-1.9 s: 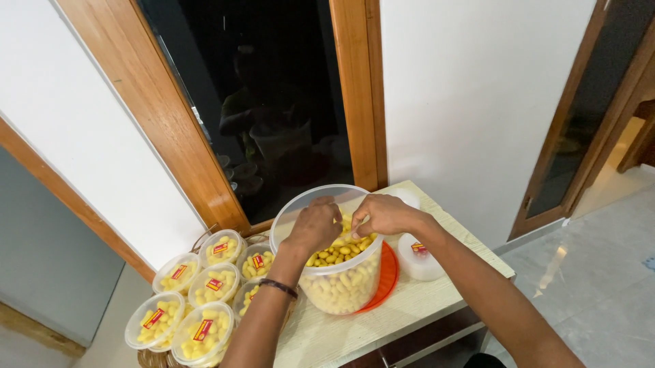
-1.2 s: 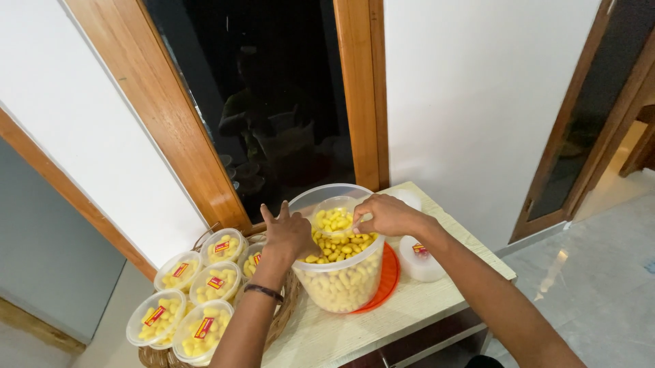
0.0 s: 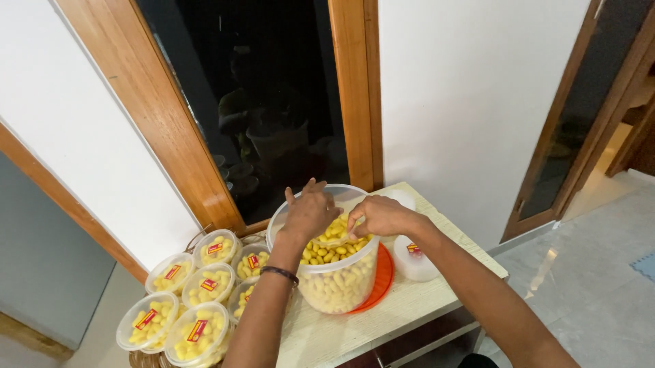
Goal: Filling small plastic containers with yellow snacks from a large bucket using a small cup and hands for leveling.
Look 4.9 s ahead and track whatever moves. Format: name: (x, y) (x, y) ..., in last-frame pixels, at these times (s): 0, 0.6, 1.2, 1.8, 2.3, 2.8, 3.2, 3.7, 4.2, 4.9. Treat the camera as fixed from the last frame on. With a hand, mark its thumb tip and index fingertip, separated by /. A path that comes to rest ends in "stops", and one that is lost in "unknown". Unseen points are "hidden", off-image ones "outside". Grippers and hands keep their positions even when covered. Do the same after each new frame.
small clear plastic container: (337, 225) (330, 213) (330, 215) stops
left hand: (340, 210)/(333, 207) (298, 236)/(298, 224) (302, 248)/(304, 237) (311, 210)/(306, 205) (286, 224)/(282, 217) (282, 234)/(282, 221) (305, 212)/(302, 207) (288, 226)/(296, 223) (284, 229)/(286, 225) (298, 216)/(294, 211)

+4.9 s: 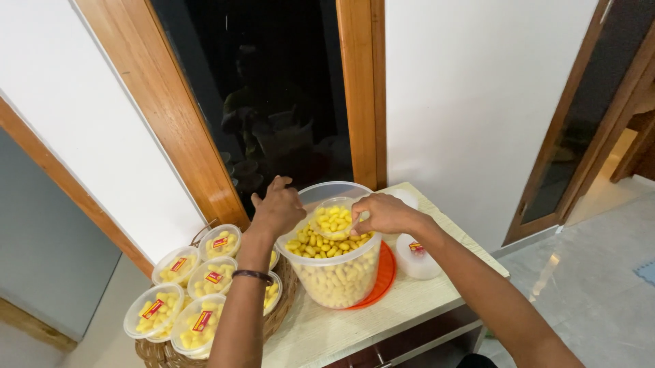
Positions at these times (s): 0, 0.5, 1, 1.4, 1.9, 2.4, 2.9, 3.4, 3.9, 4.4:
small clear plastic container: (335, 218) (333, 212) (318, 206) (312, 200) (323, 214) (322, 212) (318, 205) (330, 208) stops
left hand: (302, 213)/(299, 208) (310, 224)/(316, 211) (317, 229)/(312, 222) (313, 224)/(307, 217) (320, 236)/(312, 230) (316, 235)/(311, 230) (317, 230)/(312, 227) (329, 232)/(323, 228) stops
right hand: (355, 233)/(357, 227) (350, 230)/(350, 223) (348, 203)/(335, 180) (353, 213)/(344, 212) (345, 208)/(349, 207) (339, 181)/(341, 180) (346, 251)/(342, 260) (356, 257)/(367, 262) (354, 254)/(367, 257) (356, 195)/(348, 193)

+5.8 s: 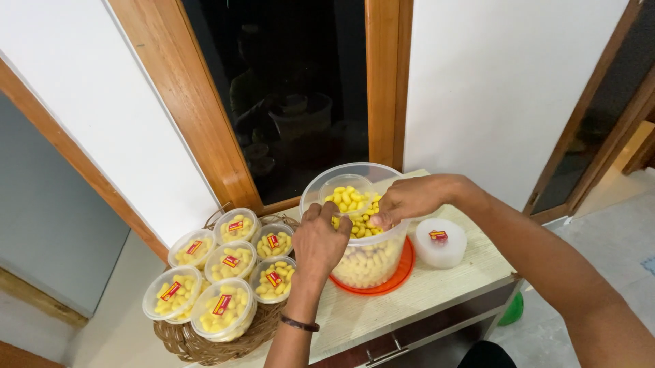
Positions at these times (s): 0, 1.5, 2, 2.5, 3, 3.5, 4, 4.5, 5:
small clear plastic container: (347, 196) (330, 192) (331, 191) stops
left hand: (346, 220)/(339, 217) (328, 213)/(319, 209) (327, 215)/(322, 209) stops
right hand: (379, 226)/(395, 228) (362, 227)/(343, 223) (375, 222)/(370, 221) (347, 191)/(337, 184) (362, 239)/(362, 245) (355, 239)/(358, 239) (357, 203)/(356, 203) (355, 224)/(361, 222) (362, 238)/(356, 231)

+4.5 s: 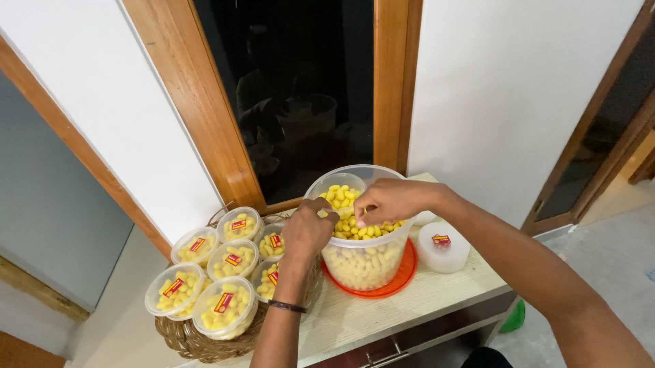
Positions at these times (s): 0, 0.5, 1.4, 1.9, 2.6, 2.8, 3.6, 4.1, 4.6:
right hand: (360, 226)/(365, 224) (365, 240)/(360, 233) (362, 185)/(365, 187) (369, 231)/(373, 232) (373, 240)/(371, 240) (366, 218)/(364, 212) (371, 234)/(374, 233) (373, 236)/(368, 234) (360, 218)/(359, 215)

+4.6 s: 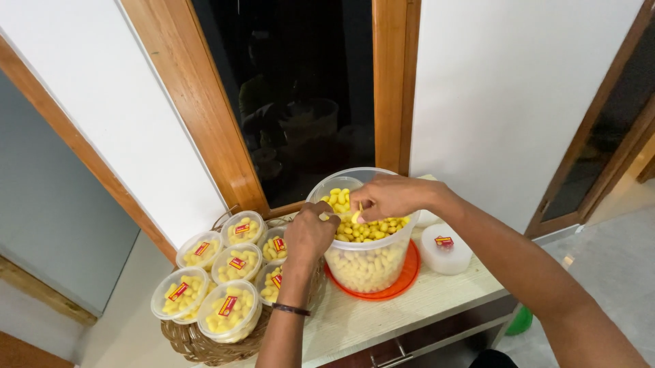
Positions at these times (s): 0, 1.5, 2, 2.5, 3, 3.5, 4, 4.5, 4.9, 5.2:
right hand: (361, 221)/(361, 217) (375, 228)/(385, 231) (351, 185)/(357, 194) (374, 236)/(380, 241) (373, 234)/(366, 243) (343, 198)/(338, 204) (380, 237)/(384, 244) (378, 248)/(375, 249) stops

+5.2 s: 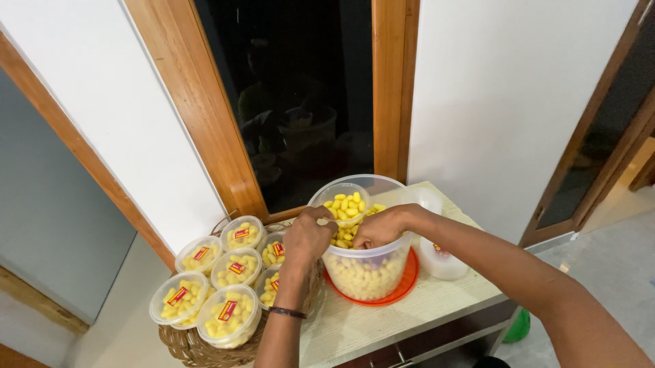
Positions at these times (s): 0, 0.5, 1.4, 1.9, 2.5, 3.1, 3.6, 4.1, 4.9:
right hand: (372, 252)/(371, 253) (356, 199)/(353, 199) (378, 253)/(380, 255) (344, 191)/(346, 193) (368, 243)/(381, 247) (364, 254)/(389, 252) (373, 254)/(384, 255) (352, 200)/(357, 211) (348, 242)/(362, 254)

